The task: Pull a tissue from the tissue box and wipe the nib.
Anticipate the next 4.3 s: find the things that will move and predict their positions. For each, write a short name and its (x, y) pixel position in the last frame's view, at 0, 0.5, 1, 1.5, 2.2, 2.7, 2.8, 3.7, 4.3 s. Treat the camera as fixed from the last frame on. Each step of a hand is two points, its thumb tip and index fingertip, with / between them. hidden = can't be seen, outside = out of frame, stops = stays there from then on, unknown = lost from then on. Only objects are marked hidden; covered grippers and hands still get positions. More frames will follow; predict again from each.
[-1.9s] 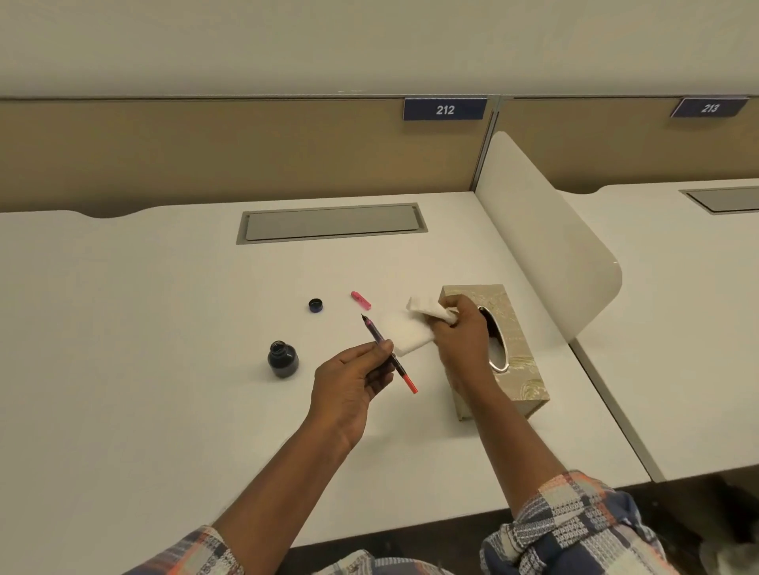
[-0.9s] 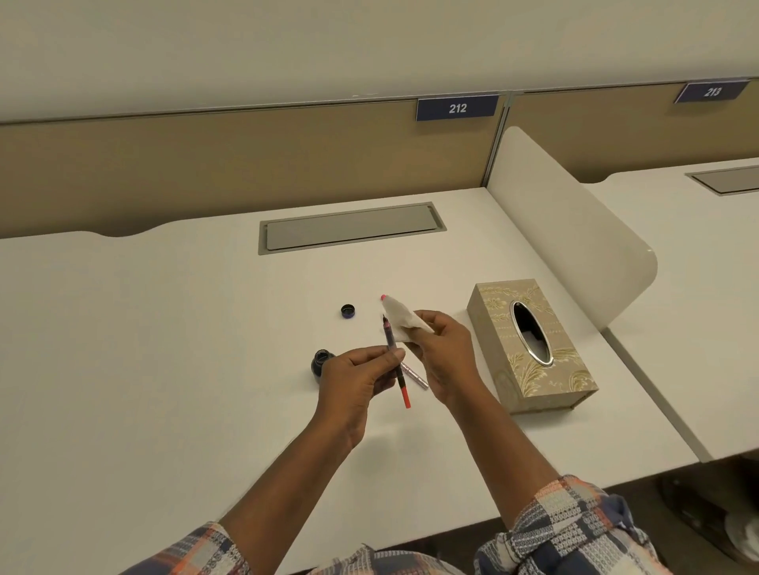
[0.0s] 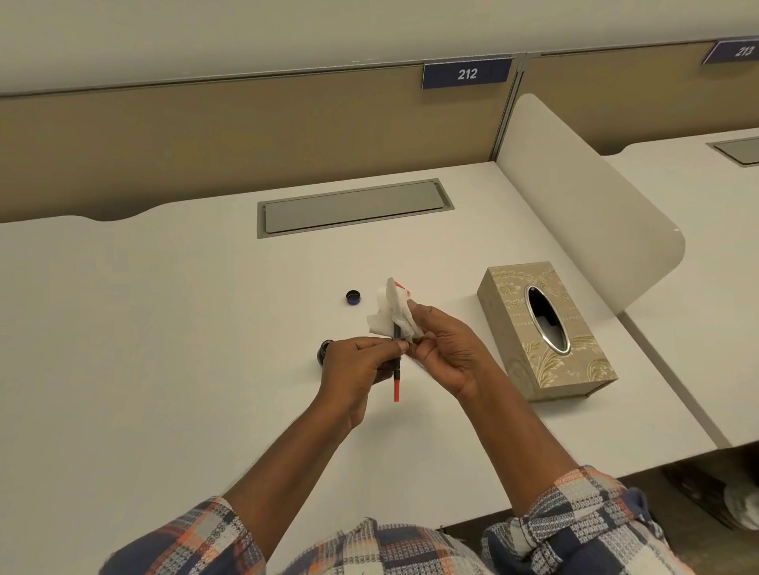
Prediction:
white tissue: (395, 312) (394, 318) (403, 320) (416, 321) (417, 327) (422, 345) (422, 351) (418, 351) (435, 324)
fountain pen nib section with red-tipped converter: (396, 357) (397, 363) (399, 369) (404, 370) (405, 369) (403, 376) (402, 378) (401, 376) (404, 369)
left hand: (404, 345)/(405, 345) (405, 352)/(403, 352) (409, 357)/(403, 366) (415, 357)/(408, 365) (419, 359)/(412, 360) (415, 370)/(405, 379) (414, 371)/(401, 383) (413, 369)/(409, 376) (415, 361)/(410, 362)
right hand: (406, 306)/(395, 310) (402, 310)/(387, 314) (405, 334)/(390, 323) (417, 326)/(403, 314) (417, 327)/(416, 327) (422, 323)/(426, 333) (423, 332)/(430, 332) (420, 339)/(422, 336) (437, 314)/(443, 316)

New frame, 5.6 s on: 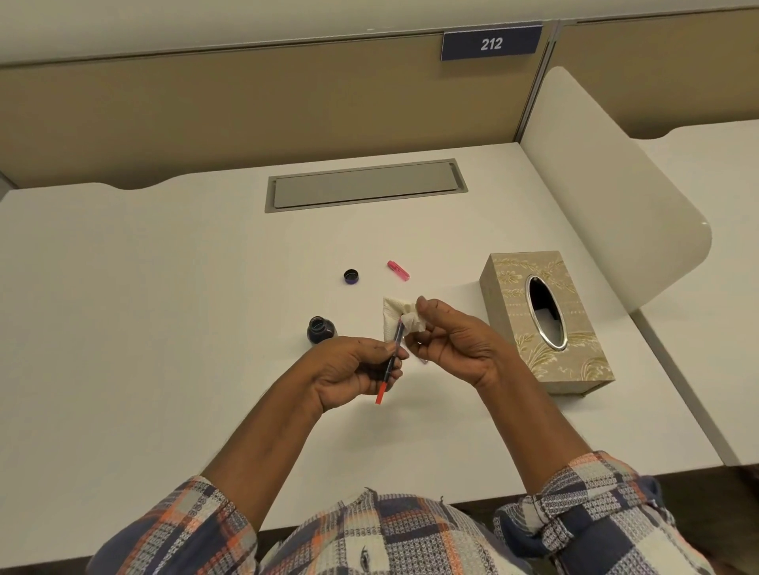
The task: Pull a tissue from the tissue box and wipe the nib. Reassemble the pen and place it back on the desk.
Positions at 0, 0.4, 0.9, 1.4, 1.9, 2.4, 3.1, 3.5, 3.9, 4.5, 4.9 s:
white tissue: (401, 315) (395, 322) (374, 323) (373, 329) (387, 317) (374, 332) (365, 326) (365, 317) (338, 285) (347, 292) (359, 298)
fountain pen nib section with red-tipped converter: (390, 360) (389, 364) (375, 363) (372, 367) (357, 352) (359, 332) (349, 330) (350, 321) (326, 290) stops
silver pen barrel: (406, 345) (406, 345) (406, 345) (406, 345) (406, 345) (406, 345) (406, 345) (414, 345) (389, 318) (335, 357) (273, 349)
left hand: (393, 349)/(406, 358) (392, 351)/(404, 359) (377, 351)/(389, 359) (375, 358)/(385, 366) (356, 342)/(367, 347) (356, 323)/(369, 322) (349, 322)/(364, 325) (348, 313)/(360, 314) (323, 283)/(335, 281) (332, 290)/(344, 287) (339, 299)/(353, 295)
right hand: (415, 307)/(416, 311) (405, 315)/(400, 310) (381, 313)/(371, 311) (377, 317)/(376, 329) (389, 299)/(396, 310) (362, 313)/(376, 323) (425, 334)/(437, 331) (426, 352)/(426, 352) (420, 329)/(422, 326) (399, 335)/(398, 329) (389, 320)/(389, 320)

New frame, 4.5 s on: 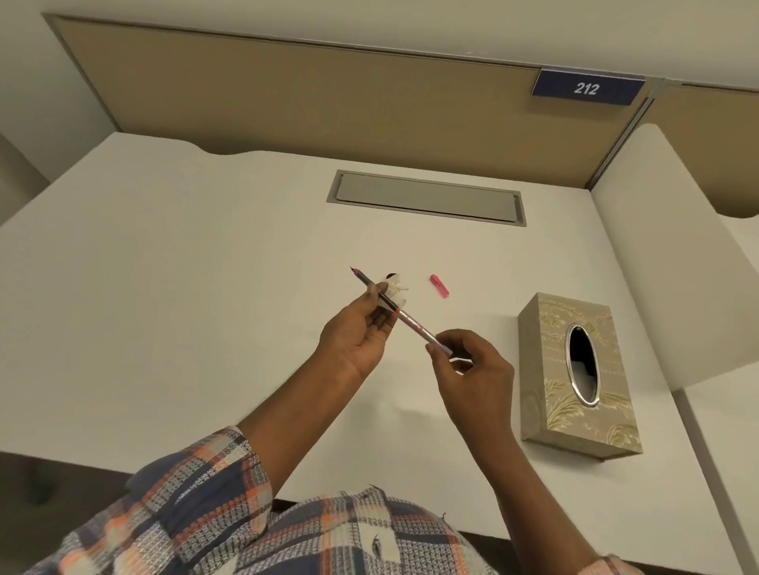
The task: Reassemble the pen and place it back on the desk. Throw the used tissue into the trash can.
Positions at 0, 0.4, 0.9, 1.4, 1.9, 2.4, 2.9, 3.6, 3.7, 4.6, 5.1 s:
white tissue: (393, 292) (402, 301) (405, 298) (391, 292) (386, 294) (386, 295) (390, 301) (391, 302) (389, 303) (369, 309) (328, 305)
fountain pen nib section with red-tipped converter: (375, 289) (378, 290) (380, 284) (371, 288) (367, 291) (368, 292) (371, 295) (372, 297) (370, 298) (412, 303) (415, 340)
silver pen barrel: (425, 332) (403, 318) (411, 321) (406, 322) (400, 320) (396, 319) (401, 328) (396, 327) (400, 333) (431, 337) (428, 365)
left hand: (379, 287)/(391, 287) (383, 297)/(397, 297) (384, 295)/(401, 295) (374, 289)/(386, 289) (370, 292)/(380, 291) (370, 293)/(381, 292) (372, 298)/(385, 299) (375, 302)/(385, 303) (373, 301)/(384, 304) (360, 305)/(365, 302) (320, 310)/(317, 300)
right hand: (433, 345)/(433, 339) (428, 328)/(427, 328) (418, 338)/(421, 335) (416, 335)/(417, 334) (415, 336)/(420, 334) (424, 333)/(413, 348) (429, 334)/(406, 360) (409, 340)/(412, 349) (399, 351)/(419, 345) (431, 345)/(430, 341) (432, 378)/(429, 375)

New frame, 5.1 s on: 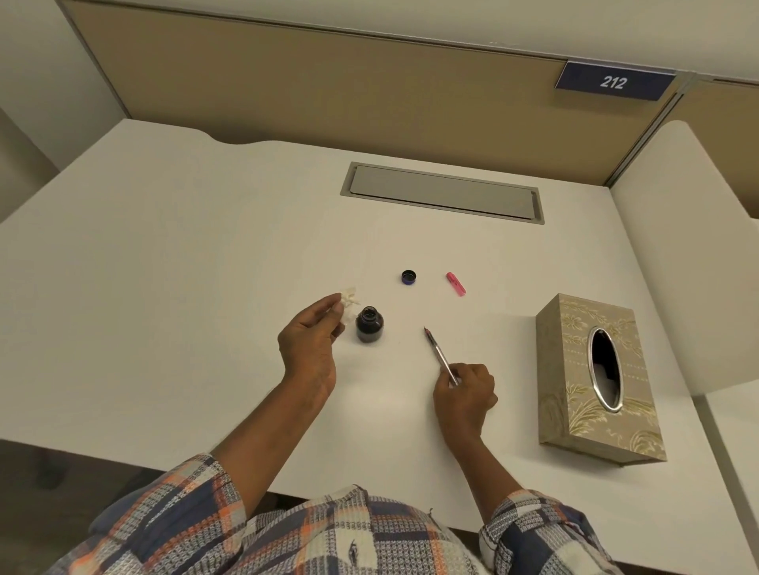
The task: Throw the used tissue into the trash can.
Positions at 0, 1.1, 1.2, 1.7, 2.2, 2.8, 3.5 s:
white tissue: (349, 303) (341, 317) (342, 318) (341, 320) (361, 347) (311, 393) (25, 493)
left hand: (341, 308)/(337, 298) (334, 321)/(330, 312) (334, 323)/(329, 314) (334, 326)/(330, 317) (361, 350)/(349, 345) (306, 388)/(297, 380) (10, 493)/(8, 494)
right hand: (449, 378)/(446, 375) (441, 378)/(448, 371) (440, 378)/(449, 371) (435, 377)/(447, 370) (426, 359)/(431, 345) (319, 387)/(318, 376) (35, 488)/(25, 495)

